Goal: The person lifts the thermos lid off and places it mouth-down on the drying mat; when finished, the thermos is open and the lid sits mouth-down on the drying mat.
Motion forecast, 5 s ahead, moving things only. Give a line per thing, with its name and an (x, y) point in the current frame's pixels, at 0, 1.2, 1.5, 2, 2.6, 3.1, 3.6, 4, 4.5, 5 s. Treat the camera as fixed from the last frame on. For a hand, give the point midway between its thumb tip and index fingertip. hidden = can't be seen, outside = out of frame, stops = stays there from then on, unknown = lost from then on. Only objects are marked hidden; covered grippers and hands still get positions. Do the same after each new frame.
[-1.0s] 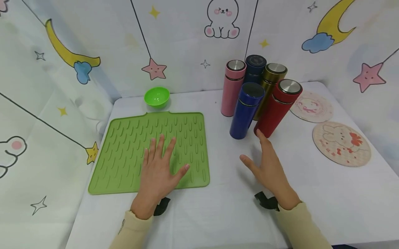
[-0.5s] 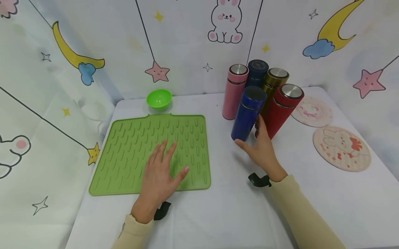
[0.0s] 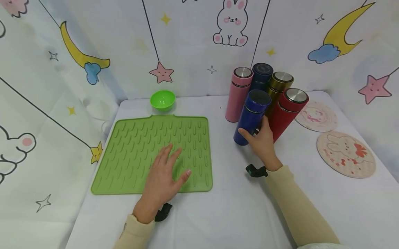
blue thermos body: (248, 126) (230, 181) (239, 157) (237, 164) (241, 156) (241, 169) (244, 160) (243, 161) (241, 159) (272, 155)
blue thermos lid: (258, 100) (222, 163) (218, 152) (222, 174) (219, 156) (223, 176) (223, 158) (221, 159) (202, 150) (163, 135)
left hand: (187, 161) (229, 165) (224, 155) (224, 174) (220, 157) (228, 177) (226, 160) (225, 159) (205, 151) (165, 136)
right hand: (250, 120) (225, 178) (230, 158) (231, 168) (233, 156) (233, 171) (235, 162) (234, 162) (242, 162) (272, 159)

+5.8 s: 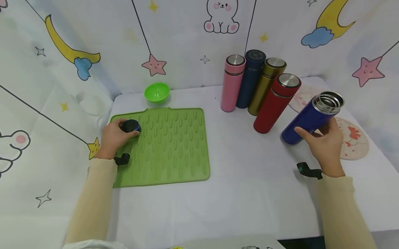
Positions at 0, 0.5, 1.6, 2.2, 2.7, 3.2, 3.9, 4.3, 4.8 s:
blue thermos body: (310, 120) (311, 106) stops
red thermos body: (271, 111) (271, 111) (271, 111) (271, 111) (271, 111) (271, 111) (270, 110) (267, 119) (236, 144)
red thermos lid with steel top: (287, 84) (287, 84) (287, 84) (287, 84) (287, 84) (287, 84) (287, 85) (284, 92) (244, 123)
left hand: (133, 126) (129, 127) (127, 125) (133, 133) (154, 144) (171, 152) (178, 153) (183, 154) (212, 147)
right hand: (310, 119) (313, 103) (317, 105) (320, 126) (289, 133) (280, 116) (269, 108) (266, 115) (234, 146)

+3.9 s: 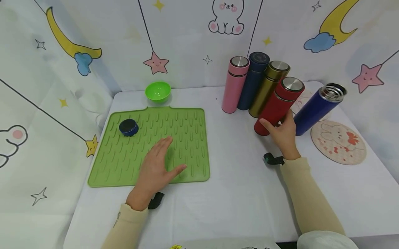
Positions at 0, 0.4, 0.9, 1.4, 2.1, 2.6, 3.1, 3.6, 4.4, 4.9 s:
red thermos body: (273, 113) (269, 121) (239, 145) (227, 168) (233, 153) (232, 163) (235, 150) (237, 159) (234, 147) (234, 145)
red thermos lid with steel top: (291, 88) (288, 95) (248, 125) (217, 154) (216, 148) (216, 164) (218, 154) (223, 163) (221, 154) (222, 149)
left hand: (180, 153) (185, 154) (215, 148) (226, 154) (223, 149) (223, 165) (225, 155) (229, 164) (227, 155) (226, 153)
right hand: (271, 110) (268, 117) (236, 147) (219, 163) (223, 151) (221, 162) (226, 151) (224, 161) (225, 150) (225, 148)

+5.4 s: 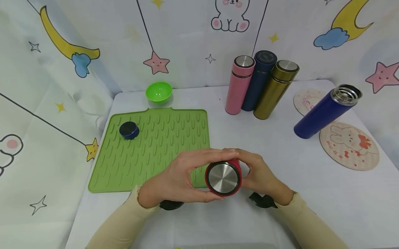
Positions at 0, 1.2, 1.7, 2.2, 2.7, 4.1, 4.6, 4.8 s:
red thermos body: (235, 165) (285, 142) (315, 140) (331, 142) (336, 142) (339, 144) stops
red thermos lid with steel top: (223, 178) (168, 125) (158, 122) (156, 124) stops
left hand: (231, 177) (172, 124) (161, 120) (158, 121) (158, 121) (173, 147) (181, 158) (182, 160)
right hand: (225, 169) (280, 145) (311, 140) (326, 141) (331, 142) (278, 154) (278, 119) (279, 108)

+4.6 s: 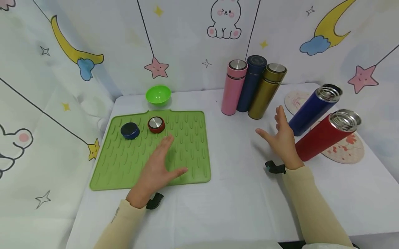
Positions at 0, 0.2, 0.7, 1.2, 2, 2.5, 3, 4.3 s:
gold thermos body: (264, 99) (264, 99) (263, 98) (265, 100) (227, 143) (218, 166) (223, 161) hidden
gold thermos lid with steel top: (275, 73) (275, 73) (275, 73) (276, 75) (230, 119) (214, 146) (216, 142) (222, 167)
left hand: (181, 154) (182, 156) (180, 157) (180, 157) (210, 128) (217, 147) (218, 145) (226, 171)
right hand: (270, 117) (270, 107) (263, 95) (264, 97) (227, 143) (215, 165) (217, 157) (218, 167)

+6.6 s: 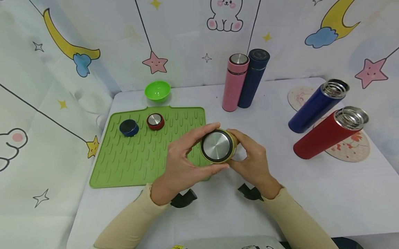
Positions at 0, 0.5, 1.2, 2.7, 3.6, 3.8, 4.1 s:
gold thermos body: (233, 146) (230, 141) (265, 122) (293, 119) stops
gold thermos lid with steel top: (218, 146) (209, 141) (187, 119) (182, 118) stops
left hand: (224, 148) (215, 141) (192, 117) (184, 115) (188, 120) (187, 128) (184, 135)
right hand: (227, 144) (227, 142) (263, 124) (293, 118) (279, 143) (264, 140) (250, 127)

